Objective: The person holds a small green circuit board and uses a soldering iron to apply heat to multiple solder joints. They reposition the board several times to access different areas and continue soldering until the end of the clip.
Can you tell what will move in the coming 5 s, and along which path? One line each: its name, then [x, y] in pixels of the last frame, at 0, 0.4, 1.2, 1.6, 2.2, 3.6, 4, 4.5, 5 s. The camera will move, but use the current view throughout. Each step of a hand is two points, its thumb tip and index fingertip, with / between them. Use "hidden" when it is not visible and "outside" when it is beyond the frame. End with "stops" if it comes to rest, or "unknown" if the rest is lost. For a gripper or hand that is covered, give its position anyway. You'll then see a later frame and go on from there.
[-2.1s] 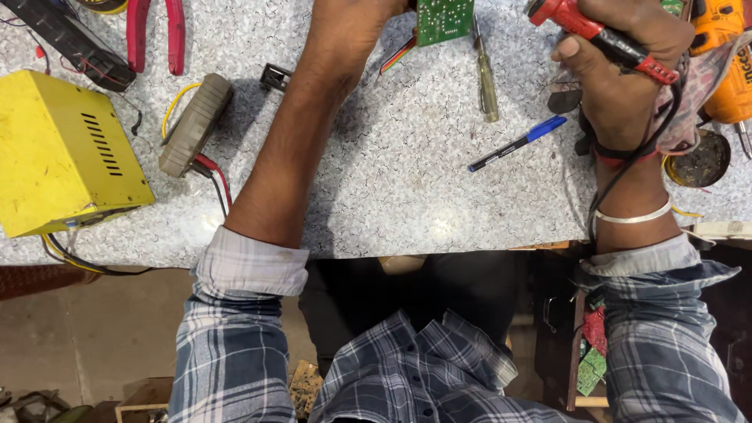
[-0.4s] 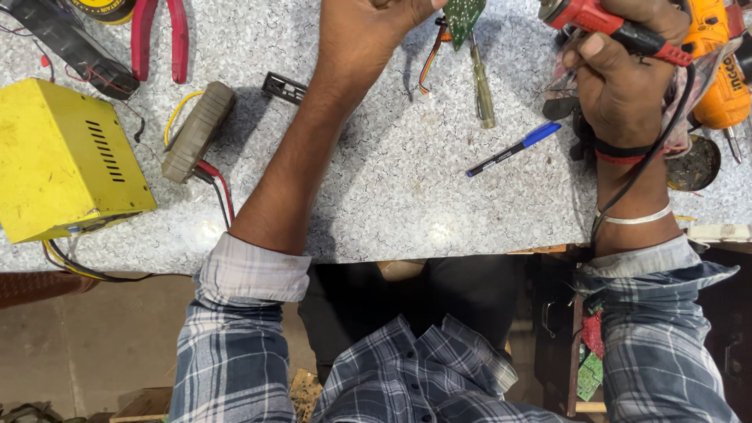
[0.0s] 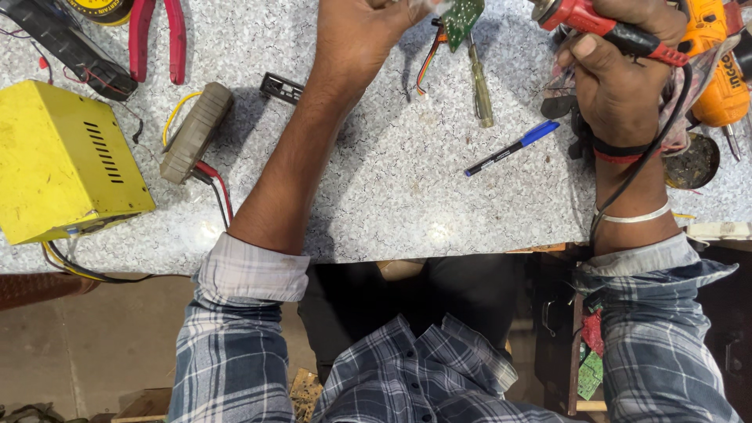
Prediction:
small green circuit board: [461, 19] [465, 17] outside outside outside outside outside outside outside
red and black soldering iron: [587, 16] [589, 15] [573, 13] [574, 12] [585, 3] outside outside outside [570, 8]
right hand: [585, 44]/[591, 20] [585, 39]/[593, 12] [576, 50]/[590, 16] [568, 49]/[581, 22] [585, 39]/[596, 4] [586, 30]/outside [589, 29]/outside [580, 37]/[591, 1] [566, 44]/[578, 19]

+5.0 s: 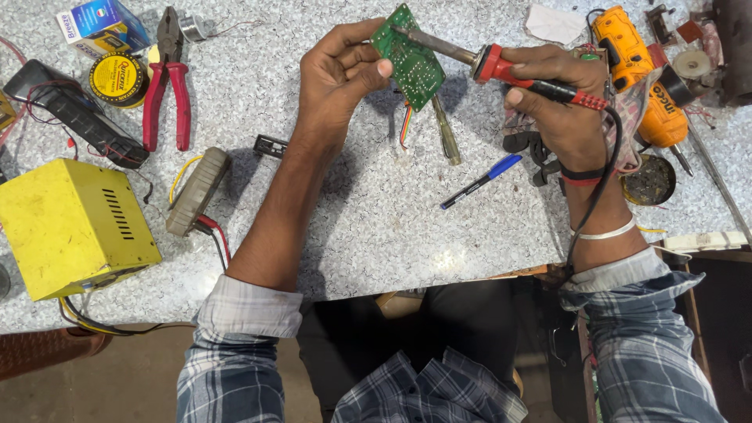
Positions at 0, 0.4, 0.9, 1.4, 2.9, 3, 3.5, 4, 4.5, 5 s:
small green circuit board: [408, 56] [406, 53] [404, 52] [404, 44] [405, 47] [405, 48] [400, 42] [397, 43] [395, 44] [388, 42]
red and black soldering iron: [505, 68] [519, 56] [512, 57] [507, 59] [507, 65] [507, 65] [505, 67] [502, 68] [501, 68] [493, 75]
left hand: [390, 65]/[382, 26] [384, 62]/[379, 22] [390, 66]/[382, 23] [402, 74]/[385, 11] [406, 77]/[385, 24] [405, 77]/[384, 24] [407, 74]/[382, 23] [407, 75]/[377, 30] [407, 78]/[374, 33] [402, 76]/[367, 34]
right hand: [508, 96]/[513, 75] [525, 84]/[530, 59] [519, 84]/[523, 61] [519, 80]/[518, 51] [517, 88]/[522, 59] [519, 88]/[521, 61] [518, 89]/[523, 62] [516, 86]/[515, 59] [521, 83]/[517, 59] [505, 93]/[503, 65]

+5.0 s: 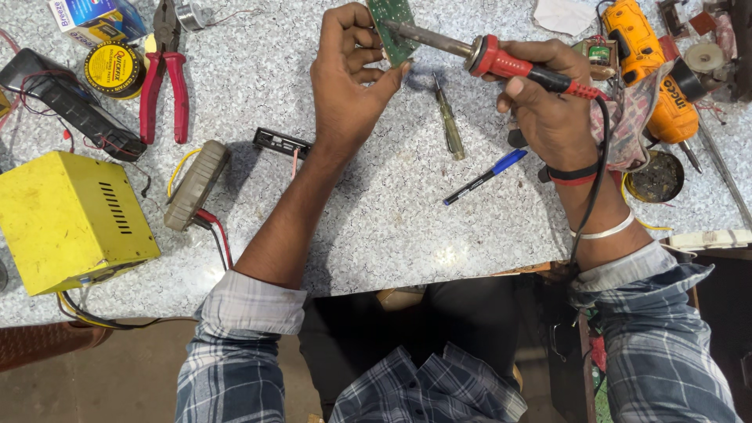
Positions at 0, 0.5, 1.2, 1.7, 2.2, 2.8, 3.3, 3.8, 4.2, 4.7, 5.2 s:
small green circuit board: [394, 26] [408, 28] [410, 33] [410, 32] [406, 35] [396, 32] [399, 31] [398, 33] [392, 34] [386, 36] [384, 34]
red and black soldering iron: [501, 62] [503, 59] [509, 58] [507, 62] [508, 62] [513, 54] [520, 50] [518, 53] [515, 53] [504, 62] [501, 66]
left hand: [407, 62]/[372, 17] [415, 68]/[384, 17] [413, 68]/[388, 19] [412, 65]/[389, 17] [409, 70]/[384, 21] [410, 66]/[379, 21] [409, 63]/[380, 22] [408, 64]/[377, 19] [404, 59]/[378, 22] [399, 58]/[365, 22] [400, 59]/[363, 22]
right hand: [513, 81]/[511, 51] [518, 85]/[521, 58] [523, 85]/[528, 59] [511, 90]/[518, 73] [517, 86]/[522, 58] [539, 62]/[525, 48] [552, 54]/[532, 48] [550, 55]/[531, 49] [546, 58]/[527, 52] [523, 79]/[522, 53] [517, 84]/[518, 55]

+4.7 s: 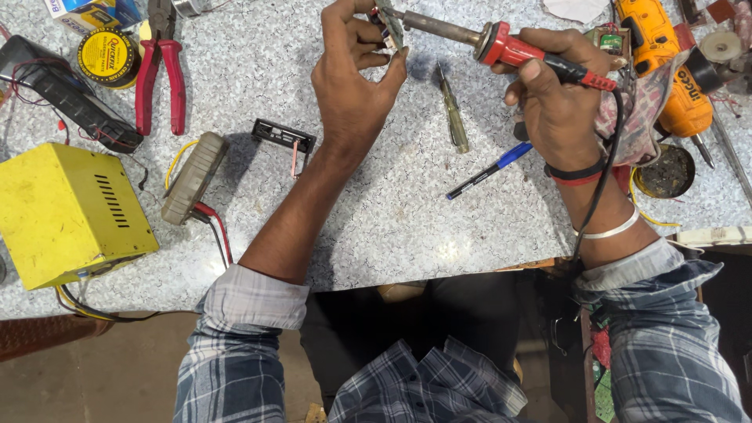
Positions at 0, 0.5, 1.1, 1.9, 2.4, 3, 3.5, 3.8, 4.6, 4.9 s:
small green circuit board: [389, 21] [387, 19] [385, 20] [387, 26] [391, 30] [409, 34] [376, 71] [395, 59] stops
red and black soldering iron: [511, 49] [508, 53] [499, 61] [497, 64] [494, 68] [500, 71] [639, 41] [631, 40] [591, 31] [589, 32]
spool of solder wire: [190, 5] [190, 5] [190, 5] hidden hidden hidden hidden hidden [203, 46] [201, 45]
left hand: [402, 45]/[367, 6] [403, 46]/[366, 6] [403, 46]/[366, 8] [400, 52]/outside [402, 54]/outside [414, 61]/[374, 10] [363, 36]/[338, 3] [361, 40]/outside [308, 26]/outside [309, 30]/outside
right hand: [530, 66]/[529, 40] [524, 72]/[525, 41] [510, 85]/[512, 53] [508, 88]/[510, 56] [500, 97]/[509, 68] [518, 79]/[509, 68] [620, 34]/[623, 25] [607, 30]/[614, 16] [582, 35]/[584, 18] [579, 36]/[581, 19]

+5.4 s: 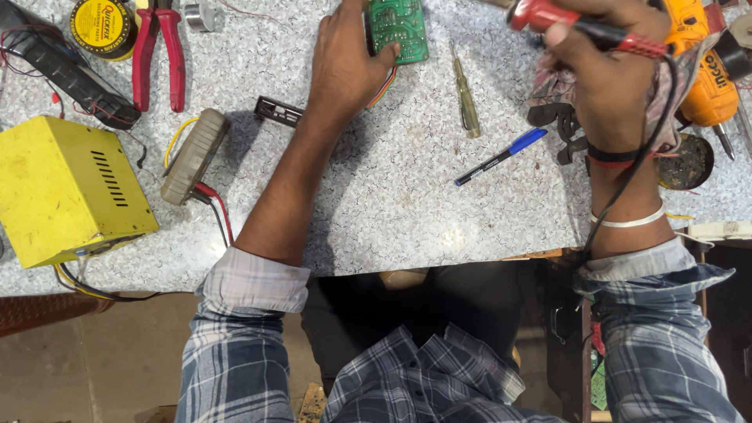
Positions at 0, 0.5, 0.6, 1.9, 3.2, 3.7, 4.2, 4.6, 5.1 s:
small green circuit board: [398, 29] [409, 45] [408, 45] [411, 46] [402, 60] [403, 66] [401, 65] [391, 72] [388, 72]
red and black soldering iron: [546, 16] [511, 41] [509, 42] [508, 45] [512, 57] [515, 50] [521, 55] [512, 67] [508, 71]
left hand: [393, 48]/[367, 0] [401, 69]/[386, 24] [404, 67]/[386, 24] [415, 70]/[382, 19] [398, 65]/[378, 6] [383, 62]/[396, 30] [375, 53]/[397, 23] [374, 55]/[399, 31] [370, 58]/[390, 32]
right hand: [554, 32]/[552, 11] [515, 66]/[519, 41] [514, 69]/[516, 43] [512, 69]/[512, 43] [513, 77]/[514, 49] [520, 64]/[520, 38] [524, 63]/[528, 46] [519, 86]/[519, 56] [513, 91]/[513, 59]

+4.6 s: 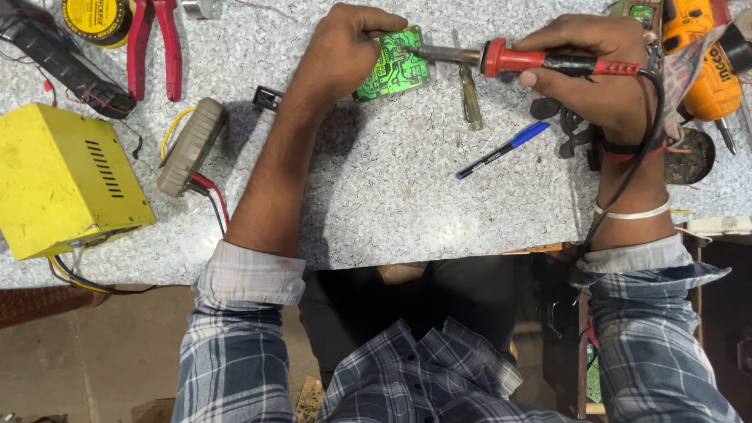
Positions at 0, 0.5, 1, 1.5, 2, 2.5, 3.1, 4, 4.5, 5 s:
left hand: [374, 46]/[400, 21] [371, 50]/[391, 22] [370, 57]/[395, 30] [373, 60]/[399, 37] [374, 58]/[400, 37] [374, 59]/[402, 36] [376, 60]/[405, 37] [377, 58]/[409, 36] [376, 42]/[401, 15] [379, 48]/[400, 17]
right hand: [522, 80]/[522, 50] [515, 85]/[515, 52] [522, 87]/[520, 57] [517, 90]/[515, 62] [517, 89]/[517, 67] [522, 91]/[520, 62] [526, 91]/[525, 67] [527, 91]/[525, 65] [530, 81]/[533, 50] [524, 82]/[526, 54]

